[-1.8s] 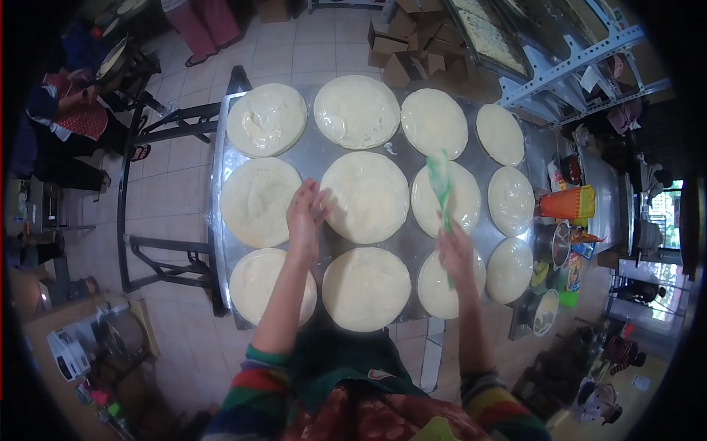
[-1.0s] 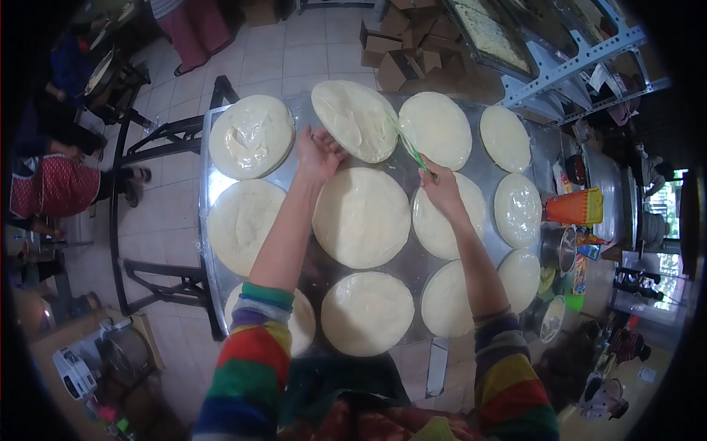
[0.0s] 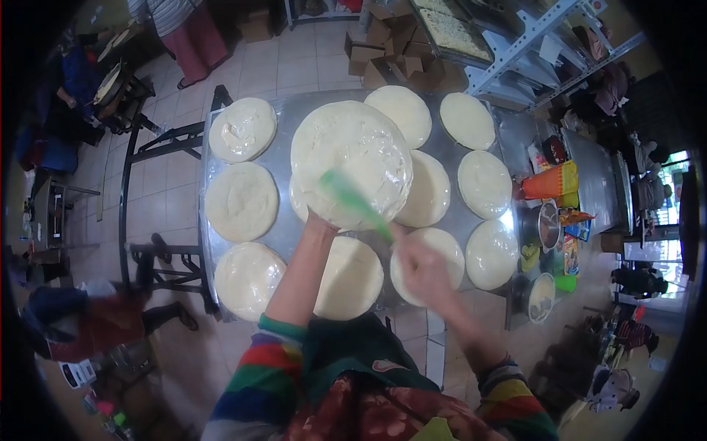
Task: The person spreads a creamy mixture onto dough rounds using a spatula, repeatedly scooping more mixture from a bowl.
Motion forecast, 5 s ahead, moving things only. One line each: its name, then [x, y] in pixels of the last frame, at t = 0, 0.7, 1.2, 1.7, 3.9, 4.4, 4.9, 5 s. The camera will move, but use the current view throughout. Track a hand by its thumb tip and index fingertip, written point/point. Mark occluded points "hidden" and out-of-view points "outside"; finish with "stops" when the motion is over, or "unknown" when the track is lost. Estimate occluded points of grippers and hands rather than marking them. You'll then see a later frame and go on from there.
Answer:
green plastic spatula: [367, 212] [394, 326] [432, 296] [395, 350] [391, 375] [452, 358] [474, 340] [480, 340]
pale dough round: [351, 165] [378, 271] [381, 290] [385, 287] hidden hidden [478, 351] [493, 329]
left hand: [313, 176]/[338, 163] [312, 258]/[346, 230] [327, 282]/[358, 248] [322, 284]/[355, 268] unknown
right hand: [401, 250]/[395, 226] [444, 336]/[434, 320] [436, 335]/[433, 310] [432, 356]/[428, 345] [429, 382]/[417, 374] [452, 383]/[459, 369] [469, 368]/[487, 357] [474, 365]/[492, 357]

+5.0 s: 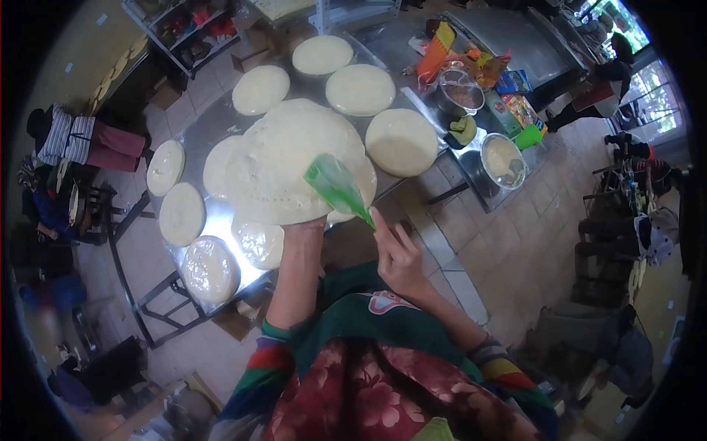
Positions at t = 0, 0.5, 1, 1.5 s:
green plastic spatula: [351, 201] [452, 171] [524, 150] [509, 166]
right hand: [381, 238]/[376, 212] [483, 188]/[478, 164] [534, 172]/[528, 161] [519, 174]/[513, 170]

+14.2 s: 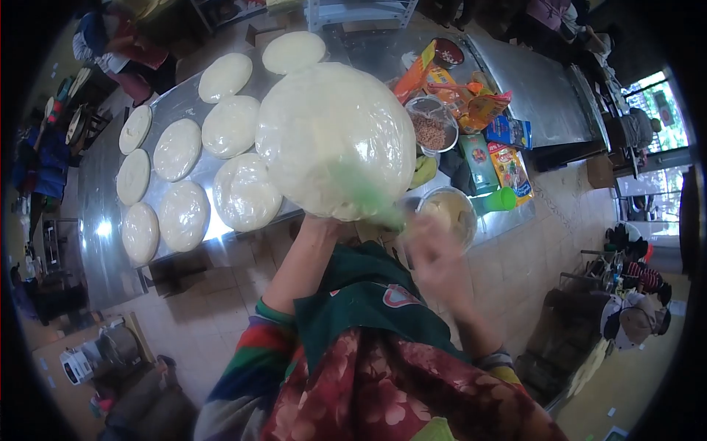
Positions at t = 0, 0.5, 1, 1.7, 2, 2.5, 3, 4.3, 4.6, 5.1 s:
green plastic spatula: [376, 204] [391, 200] [396, 181] [244, 228] [181, 245] [162, 224] [123, 194] [161, 164] [147, 168] [132, 146]
pale dough round: hidden hidden hidden [205, 149] [155, 178] [116, 220] [97, 225] [125, 178] [134, 155] [152, 132]
right hand: [410, 239]/[407, 210] [413, 236]/[409, 205] [395, 221]/[392, 207] [275, 252]/[262, 227] [211, 260]/[191, 239] [171, 243]/[165, 220] [129, 225]/[130, 211] [163, 192]/[159, 195] [148, 187]/[145, 184] [135, 155]/[136, 148]

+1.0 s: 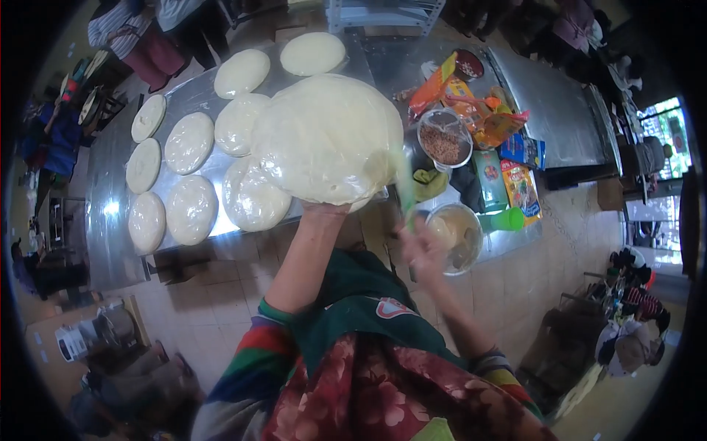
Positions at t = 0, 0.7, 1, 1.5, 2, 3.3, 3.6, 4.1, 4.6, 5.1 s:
green plastic spatula: [405, 198] [250, 237] [187, 247] [169, 223] [131, 190] [171, 161] [157, 163] [143, 138] [157, 124] [221, 166]
pale dough round: hidden [213, 152] [161, 177] [121, 214] [101, 218] [133, 170] [144, 146] [163, 123] [173, 119] [184, 95]
right hand: [400, 238]/[399, 223] [279, 263]/[268, 238] [216, 265]/[197, 243] [177, 243]/[172, 219] [136, 221]/[137, 206] [171, 189]/[168, 193] [157, 183]/[154, 178] [146, 148]/[147, 140] [161, 122]/[161, 118] [206, 186]/[217, 184]

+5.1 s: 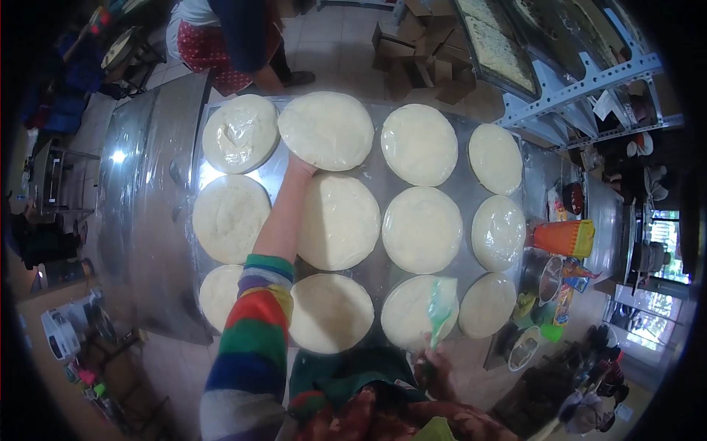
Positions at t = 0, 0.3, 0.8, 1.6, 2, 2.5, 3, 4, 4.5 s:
green plastic spatula: [437, 321] [426, 329] [426, 227] [251, 221] [252, 265] [524, 331] [536, 374] [547, 365] [542, 336]
metal bowl of creamy mixture: [525, 347] [525, 347] [525, 347] [525, 347] [525, 347] [525, 347] [525, 347] [524, 363] [486, 362]
left hand: [299, 119]/[319, 109] [287, 132]/[300, 131] [187, 218]/[189, 208] [187, 229]/[204, 223] [191, 226]/[203, 221] [299, 301]/[299, 275] [506, 349]/[500, 344] [531, 351]/[527, 343] [458, 379]/[455, 348]
right hand: [429, 350]/[425, 335] [422, 359]/[414, 352] [450, 261]/[448, 242] [281, 245]/[264, 217] [282, 280]/[266, 258] [514, 365]/[512, 353] [530, 377]/[529, 373] [526, 376]/[532, 369] [525, 359]/[527, 343]

